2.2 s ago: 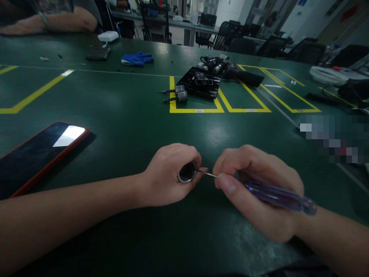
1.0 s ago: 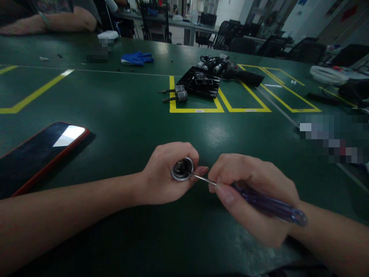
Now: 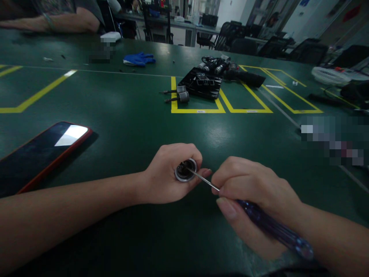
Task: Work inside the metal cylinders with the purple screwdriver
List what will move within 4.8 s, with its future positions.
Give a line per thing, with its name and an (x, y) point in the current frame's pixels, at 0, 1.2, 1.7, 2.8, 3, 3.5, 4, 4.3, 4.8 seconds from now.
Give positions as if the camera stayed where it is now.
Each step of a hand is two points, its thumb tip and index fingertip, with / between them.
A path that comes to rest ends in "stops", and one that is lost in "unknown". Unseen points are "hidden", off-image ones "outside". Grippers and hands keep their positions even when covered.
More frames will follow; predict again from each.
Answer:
purple screwdriver: (251, 210) (250, 200) (244, 177) (246, 199) (242, 177) (245, 196) (243, 175) (242, 180) (256, 196)
left hand: (205, 171)/(196, 175) (206, 172)/(198, 161) (201, 171)/(197, 174) (204, 171)/(195, 174) stops
right hand: (219, 203)/(222, 222) (219, 192)/(220, 199) (220, 175)/(223, 177) (223, 191)/(218, 197) (221, 177)/(223, 180) (222, 192)/(216, 200) (222, 175)/(223, 177) (222, 179)/(221, 181) (231, 190)/(223, 194)

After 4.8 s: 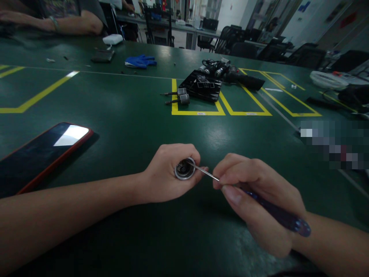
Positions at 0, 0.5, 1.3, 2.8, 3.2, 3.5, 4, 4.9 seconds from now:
purple screwdriver: (254, 197) (258, 208) (246, 198) (243, 182) (238, 168) (238, 168) (238, 168) (237, 165)
right hand: (230, 191)/(222, 195) (230, 197)/(218, 209) (223, 192)/(213, 199) (220, 179)/(220, 179) (222, 169)/(222, 170) (224, 169)/(225, 170) (222, 170)/(222, 171) (221, 167)/(222, 168)

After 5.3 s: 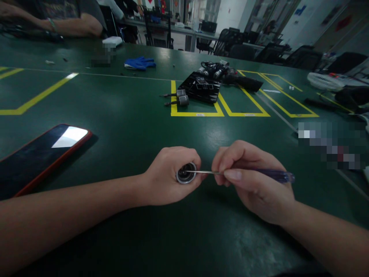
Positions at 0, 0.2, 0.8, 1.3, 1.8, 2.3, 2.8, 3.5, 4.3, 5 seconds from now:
purple screwdriver: (242, 172) (243, 178) (257, 226) (258, 201) (253, 205) (251, 210) (247, 204) (266, 211) (256, 188) (262, 246)
right hand: (224, 175)/(226, 174) (221, 177)/(223, 182) (225, 207)/(216, 221) (229, 194)/(225, 210) (226, 196)/(221, 207) (225, 199)/(218, 211) (224, 198)/(218, 209) (232, 197)/(226, 210) (229, 183)/(236, 191) (229, 221)/(225, 241)

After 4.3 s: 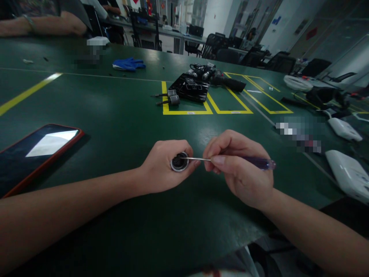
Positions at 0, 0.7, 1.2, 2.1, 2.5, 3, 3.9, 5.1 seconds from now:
hollow metal cylinder: (180, 162) (180, 162) (181, 162) (178, 160) (175, 166) (178, 168) hidden (176, 171)
purple screwdriver: (232, 160) (236, 199) (233, 152) (225, 140) (186, 122) (211, 141) (207, 156) (214, 143)
left hand: (197, 163)/(189, 165) (197, 163)/(188, 166) (198, 165)/(190, 165) (196, 163)/(189, 162) (198, 164)/(198, 161) (198, 172)/(194, 172) unknown
right hand: (213, 160)/(218, 164) (214, 188)/(210, 201) (213, 158)/(219, 165) (199, 149)/(207, 154) (159, 142)/(175, 153) (180, 154)/(178, 166) (176, 171)/(173, 175) (179, 162)/(181, 176)

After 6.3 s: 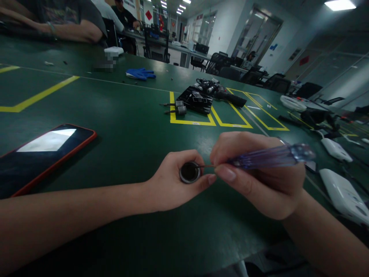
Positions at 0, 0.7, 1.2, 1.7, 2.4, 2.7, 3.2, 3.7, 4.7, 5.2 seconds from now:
purple screwdriver: (253, 160) (252, 166) (254, 166) (254, 168) (257, 179) (261, 168) (254, 172) (259, 159) (225, 145) (235, 149)
left hand: (213, 178)/(203, 177) (216, 179)/(204, 177) (215, 178)/(204, 177) (215, 179)/(204, 177) (215, 179)/(204, 179) (214, 180)/(204, 179) (215, 183)/(202, 181) (213, 179)/(203, 178) (208, 172)/(201, 173) (210, 177)/(202, 177)
right hand: (223, 176)/(217, 178) (224, 179)/(220, 183) (223, 178)/(223, 183) (226, 178)/(226, 184) (219, 182)/(219, 189) (228, 181)/(228, 187) (224, 182)/(222, 188) (230, 170)/(232, 177) (218, 144)/(219, 151) (214, 160)/(214, 162)

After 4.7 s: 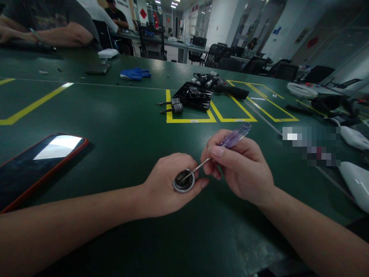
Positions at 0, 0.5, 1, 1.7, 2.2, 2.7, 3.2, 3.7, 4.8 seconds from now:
hollow metal cylinder: (184, 181) (184, 182) (178, 188) (182, 183) (181, 185) (179, 184) (179, 185) (181, 184) (179, 171)
purple screwdriver: (219, 150) (229, 159) hidden hidden hidden hidden hidden hidden (232, 172)
left hand: (204, 179)/(197, 180) (206, 186)/(197, 187) (206, 189)/(198, 187) (203, 187)/(199, 186) (202, 190)/(200, 185) (205, 191)/(194, 189) (204, 194)/(192, 191) (206, 193)/(194, 190) (192, 171)/(186, 171)
right hand: (211, 150)/(213, 157) (201, 175)/(201, 178) unknown

